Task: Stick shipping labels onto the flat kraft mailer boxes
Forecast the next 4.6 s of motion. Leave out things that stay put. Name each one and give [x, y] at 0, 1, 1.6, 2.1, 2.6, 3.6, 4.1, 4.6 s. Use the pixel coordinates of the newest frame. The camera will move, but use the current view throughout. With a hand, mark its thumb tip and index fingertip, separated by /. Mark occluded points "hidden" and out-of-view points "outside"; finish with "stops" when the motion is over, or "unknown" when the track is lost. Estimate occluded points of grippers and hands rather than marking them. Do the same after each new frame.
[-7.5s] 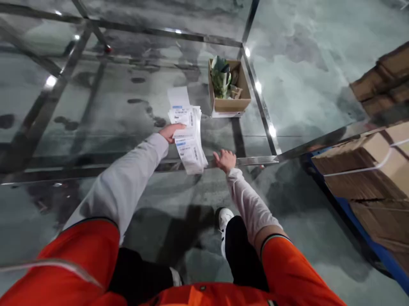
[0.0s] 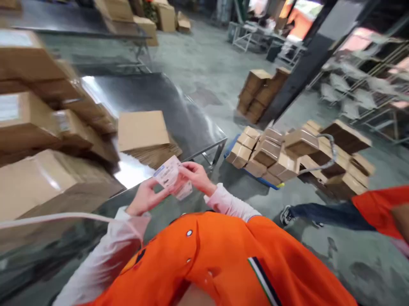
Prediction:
strip of white shipping labels: [173, 177] [177, 175] [180, 174] [178, 175] [165, 169] [168, 148] [155, 142] [155, 142]
left hand: [170, 186]/[170, 182] [160, 175]/[160, 175] [167, 174]/[164, 175] [155, 160]/[156, 163] [129, 149]/[137, 150] [170, 155]/[169, 157] [157, 147]/[156, 148] [156, 148]/[155, 150]
right hand: [176, 170]/[177, 170] [167, 171]/[174, 172] [168, 171]/[170, 171] [178, 165]/[179, 166] [165, 160]/[167, 163] [156, 131]/[161, 130] [139, 120]/[145, 120] [141, 120]/[145, 120]

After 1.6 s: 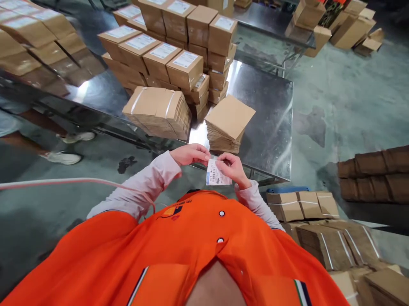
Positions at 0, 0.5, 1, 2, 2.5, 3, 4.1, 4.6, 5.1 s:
strip of white shipping labels: [218, 172] [217, 169] [214, 156] [232, 143] [230, 131] [230, 131] [230, 130] [229, 130] [199, 155]
left hand: [211, 162]/[209, 160] [216, 143]/[214, 146] [212, 122]/[216, 126] [228, 149]/[227, 149] [227, 136]/[226, 136] [226, 135]/[224, 136] [226, 135]/[223, 137] [225, 135]/[222, 136] [195, 153]/[190, 152]
right hand: [214, 161]/[215, 161] [224, 164]/[224, 165] [220, 151]/[220, 154] [238, 124]/[242, 127] [237, 108]/[240, 110] [237, 108]/[241, 110] [238, 108]/[241, 110] [237, 109]/[240, 111] [220, 122]/[220, 111]

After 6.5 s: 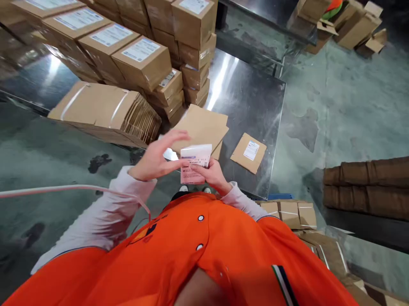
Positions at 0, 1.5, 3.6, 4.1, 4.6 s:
strip of white shipping labels: [195, 164] [196, 143] [177, 141] [200, 163] [202, 163]
left hand: [187, 159]/[183, 143] [190, 149]/[193, 150] [179, 164]/[186, 161] [202, 160]/[198, 158] [211, 157]/[202, 155]
right hand: [191, 166]/[192, 161] [212, 120]/[217, 123] [214, 165]/[209, 161] [201, 159]/[199, 154] [204, 146]/[205, 147]

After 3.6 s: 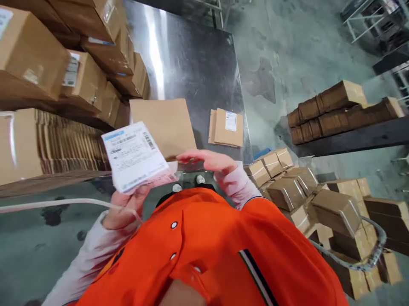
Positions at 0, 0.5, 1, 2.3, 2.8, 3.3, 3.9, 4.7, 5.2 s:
strip of white shipping labels: [135, 157] [177, 167] [179, 166] [147, 152] [163, 158] [182, 164] [176, 155] [148, 162] [154, 137]
flat kraft mailer box: [164, 128] [164, 128] [164, 128] [169, 133] [218, 110] [225, 125] stops
flat kraft mailer box: hidden hidden hidden hidden [164, 132] [164, 132] [164, 132] [164, 132] [182, 142]
left hand: [153, 182]/[160, 172] [178, 163]/[173, 162] [186, 156]/[176, 156] [124, 138]/[135, 144] unknown
right hand: [193, 166]/[186, 160] [176, 162]/[172, 157] [173, 147]/[175, 147] [168, 133]/[171, 117] [227, 114]/[232, 109] [178, 165]/[175, 158] [165, 126]/[167, 125] [148, 136]/[143, 119] [194, 138]/[198, 132]

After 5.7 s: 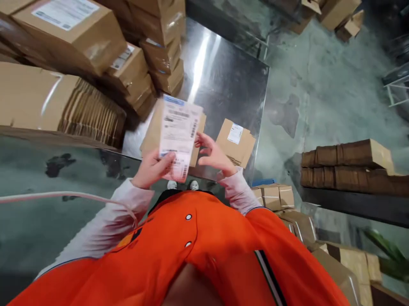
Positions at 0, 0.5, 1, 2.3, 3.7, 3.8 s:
strip of white shipping labels: [178, 139] [174, 164] [178, 149] [153, 111] [178, 150] [177, 150]
flat kraft mailer box: [167, 134] [167, 134] [167, 134] [196, 124] [230, 140] [230, 140]
left hand: [179, 156]/[175, 151] [175, 150]/[173, 154] [176, 159]/[177, 155] [154, 123]/[161, 122] [179, 156]/[178, 155] [179, 156]/[178, 154]
right hand: [193, 153]/[196, 137] [176, 146]/[176, 149] [186, 114]/[189, 118] [209, 138]/[218, 131] [183, 112]/[187, 111] [183, 111]/[187, 111]

